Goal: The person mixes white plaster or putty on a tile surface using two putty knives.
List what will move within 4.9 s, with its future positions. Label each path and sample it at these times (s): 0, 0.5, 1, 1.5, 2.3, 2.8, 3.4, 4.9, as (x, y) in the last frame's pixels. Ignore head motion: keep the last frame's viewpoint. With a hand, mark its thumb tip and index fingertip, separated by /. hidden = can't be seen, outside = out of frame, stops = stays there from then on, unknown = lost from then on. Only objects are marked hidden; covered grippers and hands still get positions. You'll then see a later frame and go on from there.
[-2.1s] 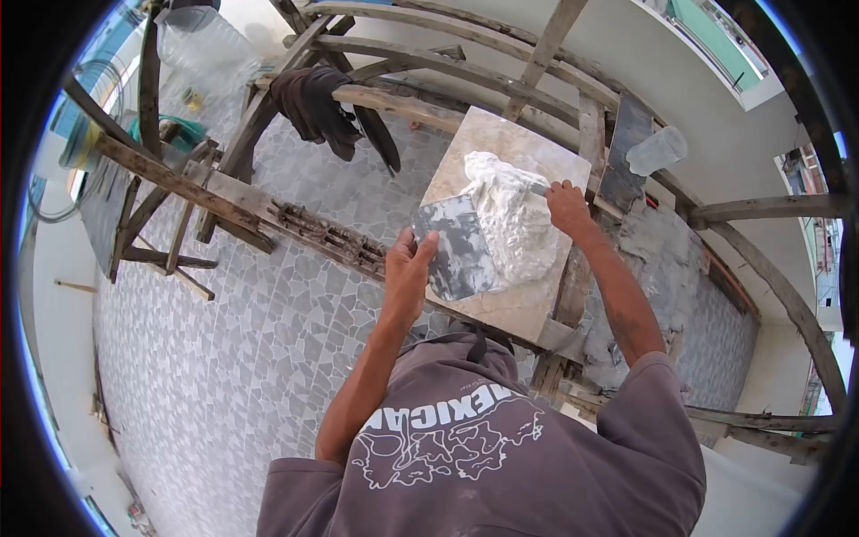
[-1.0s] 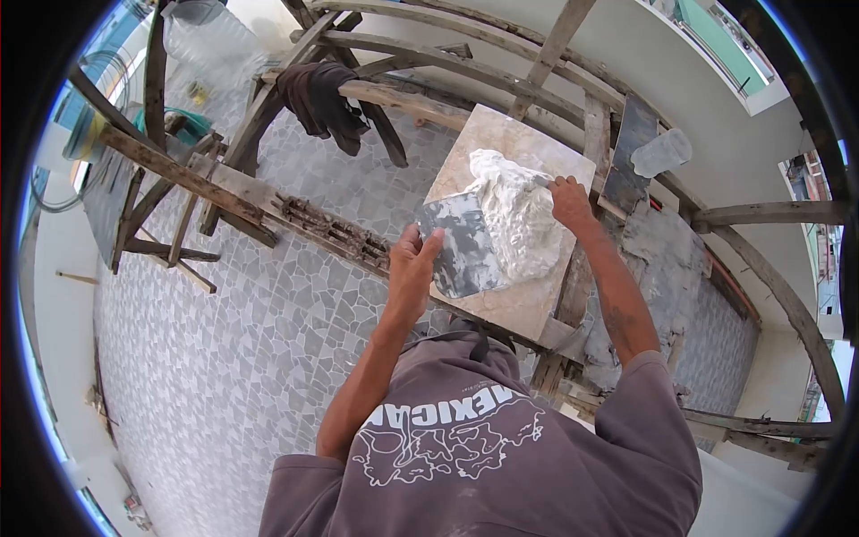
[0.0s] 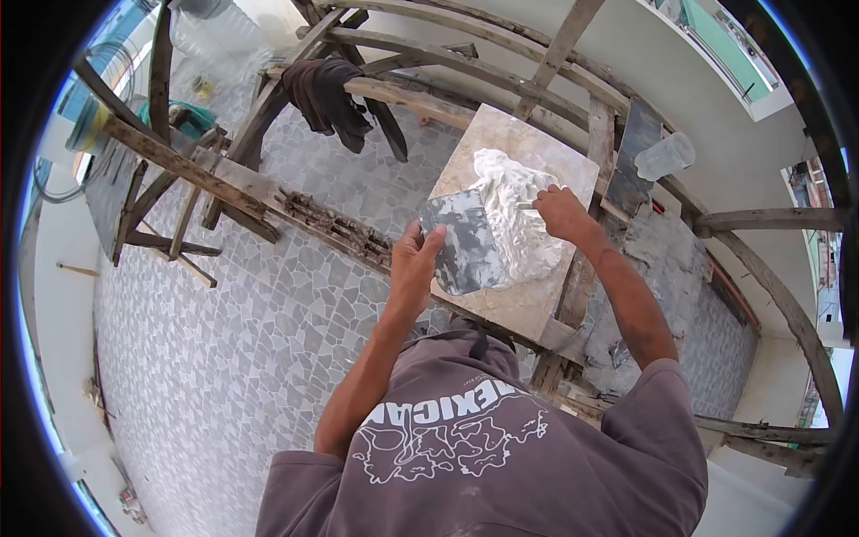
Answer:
putty knife with handle: (528, 207) (523, 203) (518, 219) (519, 191) (511, 203) (509, 200) (497, 196) (518, 201)
right hand: (548, 217)/(545, 215) (540, 218)/(536, 214) (537, 233)/(528, 227) (538, 209)/(534, 206) (531, 215)/(527, 212) (531, 206)/(528, 203) (515, 209)/(514, 207) (542, 212)/(535, 207)

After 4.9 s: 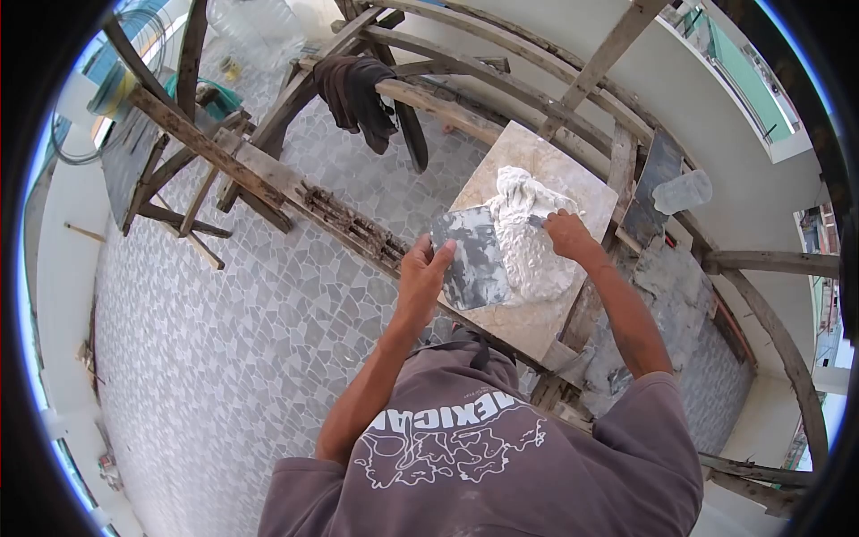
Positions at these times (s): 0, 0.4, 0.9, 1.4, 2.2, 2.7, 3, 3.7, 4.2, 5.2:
wide rectangular metal scraper blade: (471, 256) (473, 256) (473, 259) (475, 263) (484, 260) (486, 264) (479, 258) (534, 252) (550, 253) (545, 246)
putty knife with handle: (537, 222) (548, 212) (528, 180) (521, 200) (570, 214) (570, 202) (570, 205) (548, 268) (547, 287) (570, 273)
left hand: (452, 242)/(456, 241) (452, 242)/(457, 241) (451, 247)/(454, 241) (454, 250)/(456, 247) (465, 247)/(468, 245) (471, 250)/(475, 248) (463, 243)/(464, 247) (534, 253)/(529, 239) (546, 261)/(547, 247) (524, 246)/(541, 248)
right hand: (558, 235)/(552, 229) (561, 227)/(554, 222) (546, 196)/(541, 189) (537, 215)/(535, 210) (580, 228)/(570, 217) (578, 224)/(573, 212) (576, 223)/(568, 212) (545, 263)/(538, 264) (548, 291)/(547, 290) (593, 301)/(586, 283)

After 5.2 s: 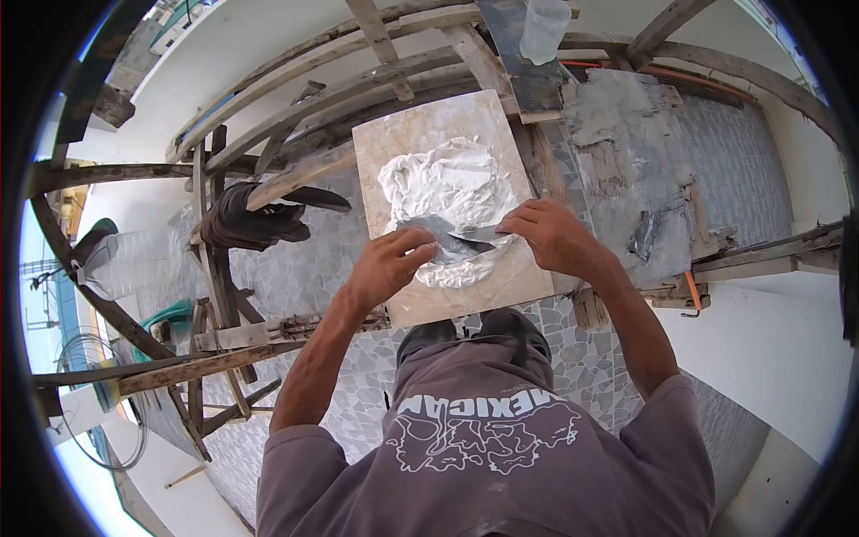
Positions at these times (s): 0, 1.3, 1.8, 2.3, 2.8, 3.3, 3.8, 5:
wide rectangular metal scraper blade: (438, 239) (368, 245) (353, 250) (346, 234) (349, 226) (360, 235) (369, 245) (399, 230)
putty knife with handle: (483, 235) (410, 267) (443, 227) (384, 290) (375, 295) (377, 299) (443, 235) (438, 279)
left hand: (422, 256)/(433, 248) (343, 273)/(353, 263) (332, 279)/(337, 270) (336, 271)/(332, 275) (335, 266)/(330, 269) (343, 274)/(337, 276) (344, 263)/(346, 262) (391, 200)/(407, 200)
right hand: (529, 235)/(505, 230) (455, 295)/(430, 277) (471, 253)/(462, 236) (422, 334)/(397, 303) (406, 342)/(388, 311) (403, 351)/(389, 317) (466, 263)/(465, 247) (455, 289)/(452, 284)

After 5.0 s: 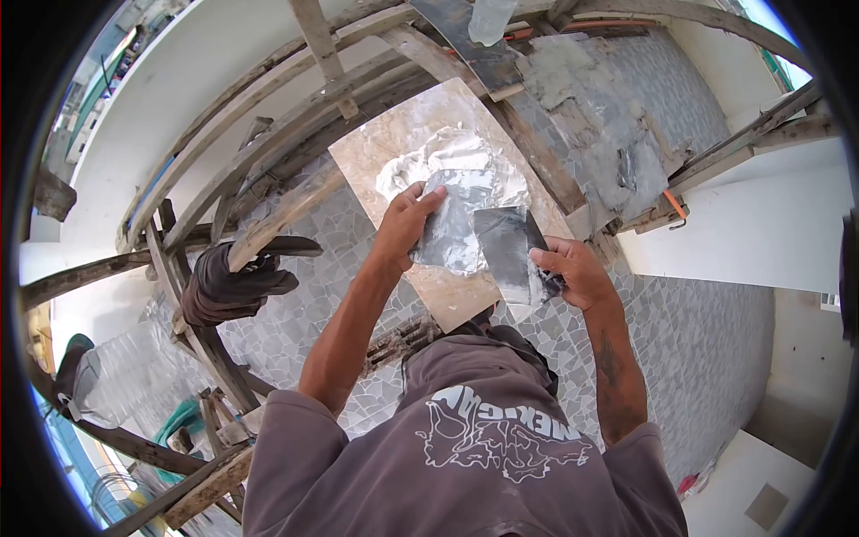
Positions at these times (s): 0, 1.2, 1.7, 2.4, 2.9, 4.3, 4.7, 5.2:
wide rectangular metal scraper blade: (454, 219) (482, 235) (466, 233) (436, 211) (421, 218) (443, 190) (460, 208) (425, 196)
putty knife with handle: (511, 252) (533, 241) (506, 256) (494, 275) (468, 260) (538, 271) (519, 219) (503, 213)
left hand: (442, 188)/(447, 189) (468, 204)/(480, 206) (459, 202)/(463, 199) (420, 188)/(415, 185) (409, 197)/(396, 194) (439, 195)/(439, 179) (438, 215)/(448, 206) (422, 208)/(427, 196)
right hand: (535, 253)/(525, 253) (529, 279)/(539, 225) (532, 278)/(516, 245) (522, 306)/(514, 275) (493, 291)/(488, 264) (545, 282)/(544, 284) (549, 245)/(545, 233) (528, 231)/(528, 224)

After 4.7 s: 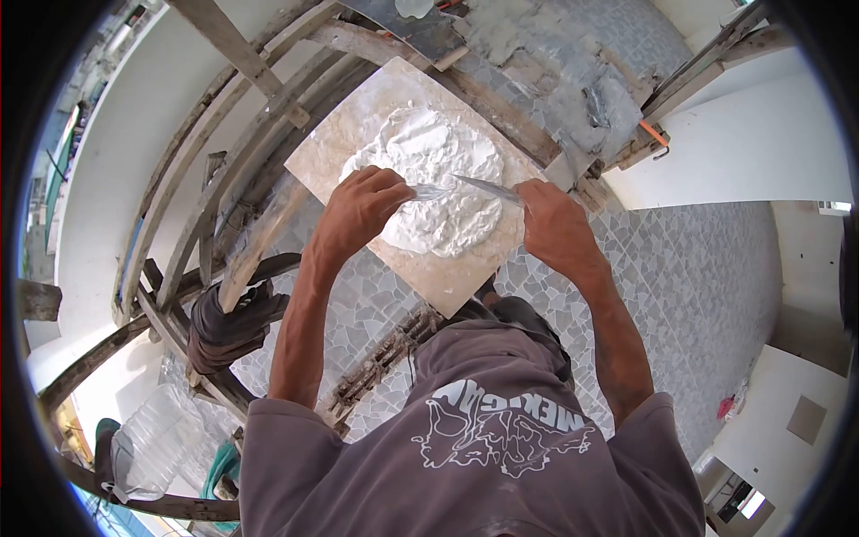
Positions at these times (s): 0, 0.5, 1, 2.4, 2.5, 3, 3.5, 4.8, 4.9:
wide rectangular metal scraper blade: (424, 192) (384, 190) (376, 198) (412, 147) (417, 151) (451, 147) (409, 137) (395, 130) (381, 137)
putty knife with handle: (490, 188) (472, 185) (504, 255) (501, 213) (480, 209) (462, 185) (489, 239) (427, 150) (457, 153)
left hand: (403, 205)/(410, 193) (384, 203)/(386, 189) (366, 203)/(357, 190) (410, 139)/(400, 123) (416, 142)/(405, 126) (445, 155)/(440, 144) (404, 141)/(397, 125) (393, 125)/(383, 111) (379, 127)/(368, 112)
right hand: (529, 208)/(522, 197) (503, 198)/(502, 190) (510, 264)/(509, 262) (511, 216)/(509, 218) (487, 208)/(485, 210) (462, 180)/(457, 184) (497, 244)/(492, 243) (439, 151)/(433, 153) (470, 155)/(464, 153)

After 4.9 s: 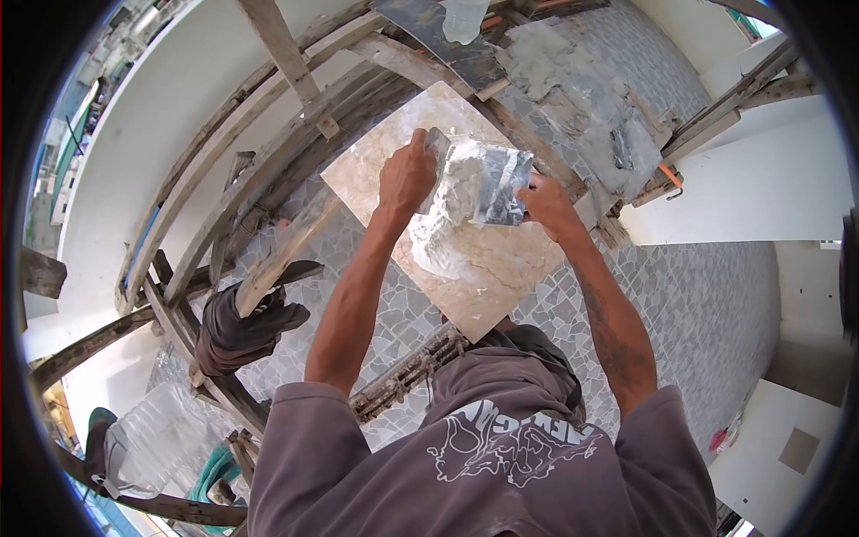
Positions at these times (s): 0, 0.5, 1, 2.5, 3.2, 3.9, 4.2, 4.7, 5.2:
wide rectangular metal scraper blade: (434, 162) (398, 179) (394, 185) (417, 199) (433, 205) (456, 173) (437, 174) (476, 191) (465, 166)
putty knife with handle: (503, 187) (558, 211) (476, 197) (495, 222) (526, 208) (505, 216) (500, 288) (477, 223) (472, 298)
left hand: (433, 153)/(423, 136) (392, 158)/(379, 149) (385, 164)/(371, 158) (407, 178)/(396, 173) (423, 186)/(411, 179) (453, 181)/(445, 165) (434, 170)/(425, 154) (470, 199)/(469, 180) (458, 176)/(456, 156)
right hand: (516, 190)/(508, 187) (569, 214)/(568, 211) (488, 220)/(482, 209) (508, 244)/(500, 227) (536, 205)/(530, 201) (519, 223)/(515, 220) (509, 296)/(510, 290) (476, 225)/(476, 219) (476, 321)/(479, 310)

